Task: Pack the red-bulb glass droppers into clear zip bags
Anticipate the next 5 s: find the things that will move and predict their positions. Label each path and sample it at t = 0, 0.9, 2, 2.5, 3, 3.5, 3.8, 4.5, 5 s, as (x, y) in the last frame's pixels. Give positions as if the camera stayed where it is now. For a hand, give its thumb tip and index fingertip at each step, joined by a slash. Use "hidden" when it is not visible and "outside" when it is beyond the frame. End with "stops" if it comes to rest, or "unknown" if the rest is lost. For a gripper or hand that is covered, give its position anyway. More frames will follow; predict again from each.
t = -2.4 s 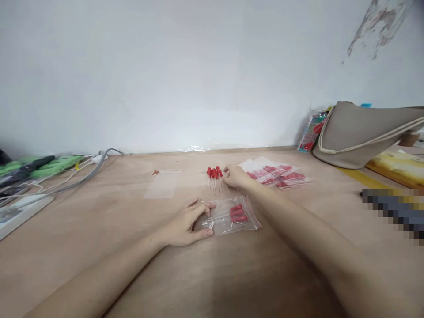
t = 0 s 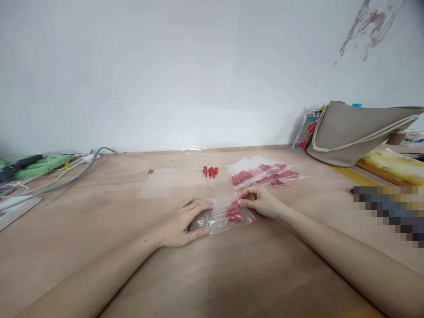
red-bulb glass dropper: (232, 205) (226, 208) stops
red-bulb glass dropper: (216, 176) (216, 176) (216, 176) (248, 165) (256, 189) (252, 192) (245, 196) (237, 204) (225, 208)
right hand: (238, 203)/(238, 203) (245, 213)/(240, 207) (217, 179)/(218, 178) (244, 166)/(248, 151) (254, 186)/(262, 175) (249, 189)/(258, 180) (247, 196)/(252, 188) (245, 204)/(239, 203) (241, 195)/(242, 195)

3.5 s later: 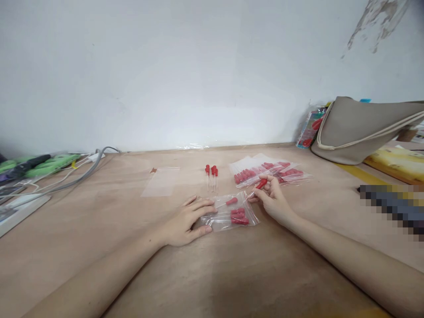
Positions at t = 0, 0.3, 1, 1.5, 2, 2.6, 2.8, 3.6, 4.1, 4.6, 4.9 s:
clear zip bag: (229, 211) (229, 211) (229, 211) (229, 211) (230, 210) (241, 170) (238, 172) stops
clear zip bag: (161, 181) (161, 181) (161, 181) (161, 181) (161, 181) (163, 179) (163, 180) (222, 225) (220, 216) stops
red-bulb glass dropper: (254, 191) (248, 194) (240, 202) (228, 206) hidden hidden hidden hidden hidden hidden hidden
red-bulb glass dropper: (216, 177) (216, 177) (216, 177) (216, 177) (216, 177) (216, 177) (216, 177) (217, 177) (220, 175) (250, 185) (255, 188)
left hand: (211, 229)/(220, 211) (211, 229)/(220, 211) (210, 229)/(219, 208) (210, 228)/(219, 207) (211, 228)/(217, 203) (178, 187)/(174, 180) (167, 185)/(161, 179) (205, 245)/(216, 210) (206, 225)/(216, 213) (209, 229)/(216, 214) (209, 233)/(216, 214)
right hand: (252, 187)/(261, 179) (249, 194)/(254, 186) (247, 202)/(242, 201) (244, 194)/(244, 194) (239, 201)/(244, 204) (243, 172)/(251, 173) (239, 179)/(251, 177) (213, 168)/(215, 170) (219, 167)/(218, 170) (250, 167)/(251, 165) (259, 175)/(263, 174)

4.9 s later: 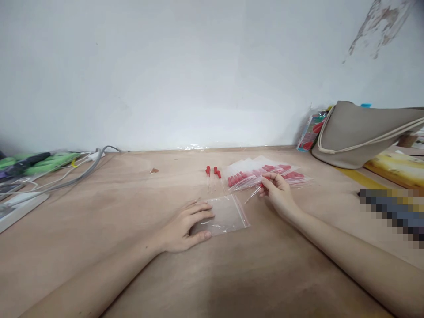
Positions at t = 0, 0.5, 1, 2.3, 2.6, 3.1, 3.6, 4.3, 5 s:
red-bulb glass dropper: (256, 191) (254, 193) (239, 205) (223, 217) (228, 220) stops
red-bulb glass dropper: (220, 178) (220, 178) (220, 178) (220, 178) (220, 178) (221, 181) (258, 177) (258, 196) (235, 214)
left hand: (209, 235)/(216, 216) (209, 233)/(216, 216) (210, 233)/(218, 209) (208, 227)/(219, 212) (207, 227)/(216, 208) (208, 229)/(218, 215) (209, 229)/(218, 214) (208, 228)/(217, 213) (209, 228)/(217, 208)
right hand: (260, 178)/(264, 177) (263, 177)/(266, 177) (250, 203)/(251, 198) (242, 206)/(239, 205) (233, 179)/(231, 182) (219, 180)/(220, 175) (260, 173)/(268, 165) (260, 189)/(267, 186) (244, 215)/(248, 211)

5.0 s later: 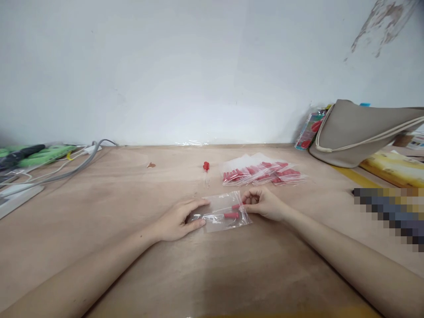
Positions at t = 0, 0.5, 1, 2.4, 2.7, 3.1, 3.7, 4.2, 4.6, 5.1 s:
red-bulb glass dropper: (206, 171) (206, 171) (207, 171) (260, 188) (257, 194) (241, 201) (227, 209) (223, 210) (222, 209) hidden
red-bulb glass dropper: hidden hidden (206, 170) (219, 175) stops
red-bulb glass dropper: hidden hidden (205, 170) (217, 174) stops
left hand: (204, 222)/(213, 203) (204, 220)/(205, 215) (204, 221)/(215, 213) (204, 221)/(214, 214) (204, 221)/(215, 214) (205, 221)/(214, 205) (206, 229)/(213, 204) (206, 229)/(214, 205) (207, 228)/(215, 209) (207, 228)/(216, 210)
right hand: (239, 211)/(243, 206) (241, 192)/(243, 194) (205, 171)/(209, 163) (258, 181)/(266, 178) (255, 187)/(261, 184) (252, 196)/(251, 193) (234, 210)/(236, 206) (238, 216)/(234, 209) (239, 194)/(241, 196) (217, 174)/(218, 173)

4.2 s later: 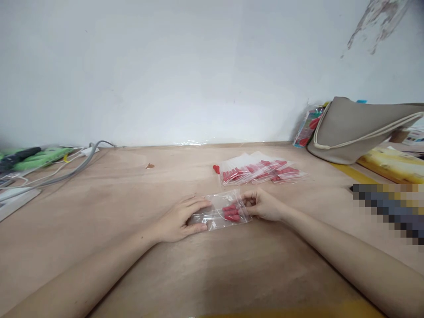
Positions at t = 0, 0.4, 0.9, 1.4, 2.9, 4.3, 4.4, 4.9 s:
red-bulb glass dropper: (219, 174) (219, 174) (219, 174) (261, 179) (221, 205) (221, 205) (221, 205) hidden
red-bulb glass dropper: (217, 173) (217, 173) (217, 173) (217, 173) (217, 173) (251, 186) (242, 190) (230, 199)
right hand: (238, 215)/(234, 208) (239, 193)/(240, 194) (216, 173)/(218, 172) (259, 166)/(265, 163) (238, 182)/(235, 183) (258, 177)/(266, 178) (252, 184)/(259, 182) (239, 193)/(241, 193)

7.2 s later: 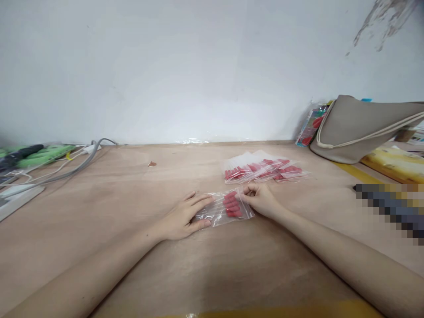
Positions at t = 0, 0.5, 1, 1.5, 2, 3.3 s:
clear zip bag: (225, 208) (225, 207) (217, 206) (215, 197) (212, 178) (212, 171)
right hand: (237, 195)/(240, 198) (240, 203)/(237, 207) (243, 212)/(233, 207) (234, 209)/(223, 204) (225, 184)/(223, 187) (219, 181)/(220, 182)

